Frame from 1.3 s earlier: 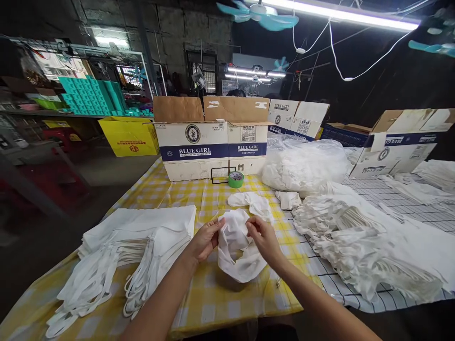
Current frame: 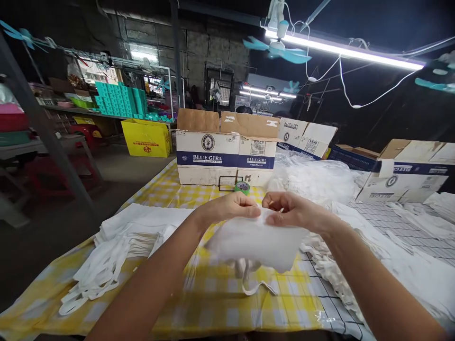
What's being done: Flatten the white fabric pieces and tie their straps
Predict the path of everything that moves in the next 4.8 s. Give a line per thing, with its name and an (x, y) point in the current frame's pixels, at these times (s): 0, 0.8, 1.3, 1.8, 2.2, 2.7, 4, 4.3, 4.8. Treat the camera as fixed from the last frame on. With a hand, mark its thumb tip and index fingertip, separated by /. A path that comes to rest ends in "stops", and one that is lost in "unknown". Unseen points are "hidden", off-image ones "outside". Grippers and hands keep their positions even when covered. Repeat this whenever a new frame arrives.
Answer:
white camisole top with straps: (255, 242) (248, 234) (235, 255) (257, 249) (253, 247) (236, 281) (282, 252) (247, 265) (237, 265)
left hand: (262, 209)/(257, 221) (207, 210)/(210, 220) (252, 225)/(236, 235) (246, 246)/(245, 248) (243, 247)/(232, 247) (247, 218)/(245, 229) (202, 224)/(198, 235) (205, 215)/(202, 218) (215, 211)/(219, 206)
right hand: (266, 218)/(263, 216) (290, 215)/(288, 221) (278, 216)/(274, 216) (299, 201)/(299, 206) (287, 206)/(288, 209) (258, 224)/(255, 231) (307, 196)/(294, 207) (276, 237)/(281, 242) (266, 262)/(262, 261)

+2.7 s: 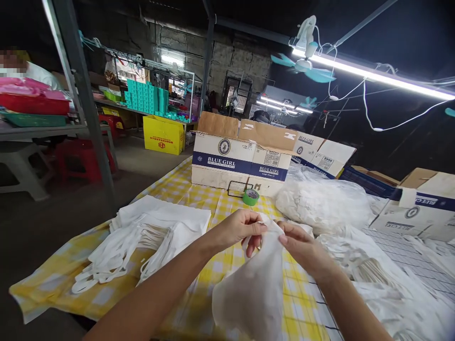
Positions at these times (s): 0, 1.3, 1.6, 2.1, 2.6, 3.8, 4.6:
white camisole top with straps: (252, 289) (302, 268) (254, 276) (242, 274) (242, 266) (269, 278) (263, 264)
left hand: (268, 226)/(264, 238) (227, 225)/(220, 235) (217, 217)/(213, 219) (227, 214)/(231, 210) (219, 275)/(217, 284) (286, 234)/(275, 240) (223, 181)/(216, 194)
right hand: (278, 235)/(274, 241) (328, 214)/(312, 224) (285, 252)/(289, 258) (273, 276)/(268, 275) (284, 267)/(279, 268) (291, 243)/(285, 247) (326, 310)/(324, 314)

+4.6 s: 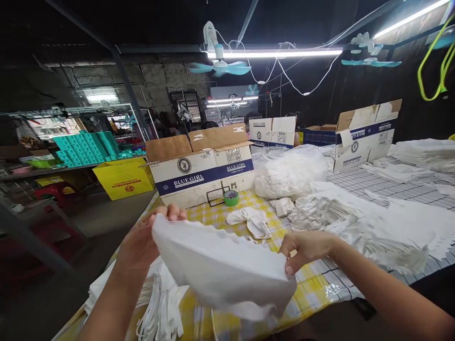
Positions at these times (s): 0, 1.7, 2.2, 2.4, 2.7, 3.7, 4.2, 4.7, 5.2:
white camisole top with straps: (224, 270) (271, 240) (255, 232) (277, 261) (270, 283) (254, 278) stops
left hand: (158, 218)/(161, 230) (167, 222)/(168, 224) (156, 237)/(158, 243) (134, 244)/(135, 254) (178, 255)/(175, 261) (215, 262)/(217, 251) (211, 263)/(215, 247) (212, 267)/(211, 257) (211, 272)/(208, 279)
right hand: (290, 275)/(295, 277) (343, 190)/(345, 196) unknown

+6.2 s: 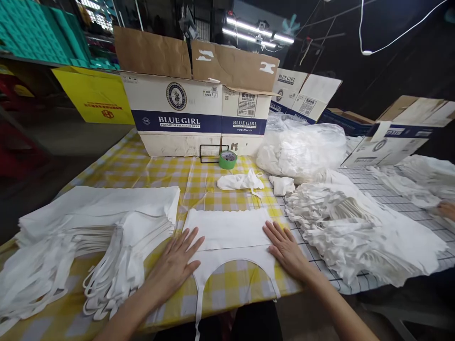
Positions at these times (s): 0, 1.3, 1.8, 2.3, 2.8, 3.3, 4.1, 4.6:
right hand: (271, 244)/(265, 227) (280, 251)/(277, 237) (283, 308)/(286, 293) (294, 324)/(285, 316) outside outside (328, 307)/(317, 292) (318, 267)/(310, 263)

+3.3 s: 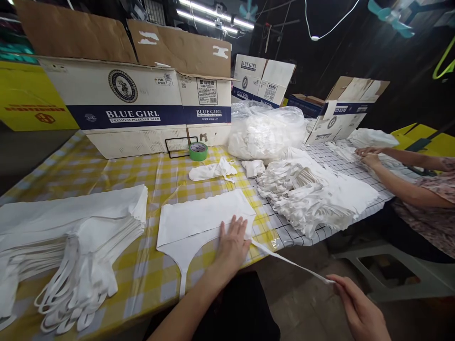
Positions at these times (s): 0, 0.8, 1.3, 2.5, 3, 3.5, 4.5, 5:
left hand: (252, 240)/(252, 222) (280, 256)/(289, 279) (230, 226)/(235, 220) (229, 216)/(231, 217) (229, 216)/(230, 217) (228, 218)/(229, 219) (180, 245)/(185, 226) unknown
right hand: (335, 289)/(328, 278) (287, 258)/(277, 248) (279, 229)/(274, 228) (241, 214)/(235, 216) (238, 214)/(232, 217) (231, 216)/(231, 218) (198, 323)/(200, 297) outside

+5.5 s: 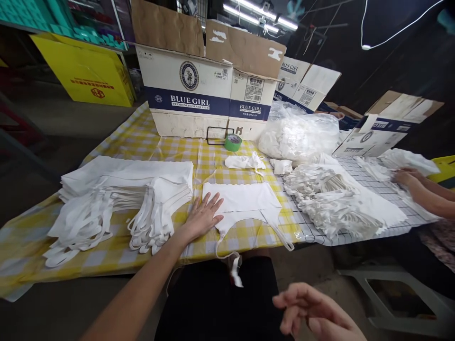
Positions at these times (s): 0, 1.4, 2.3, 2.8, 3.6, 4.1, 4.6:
left hand: (221, 216)/(223, 200) (239, 327)/(242, 330) (237, 284)/(237, 288) (242, 278)/(235, 290) (233, 238)/(237, 246) (231, 224)/(233, 218) (229, 211)/(229, 212)
right hand: (311, 319)/(288, 299) (240, 287)/(233, 290) (237, 284)/(231, 307) (241, 284)/(230, 273) (237, 244)/(229, 237) (238, 224)/(238, 226) (236, 206)/(237, 209)

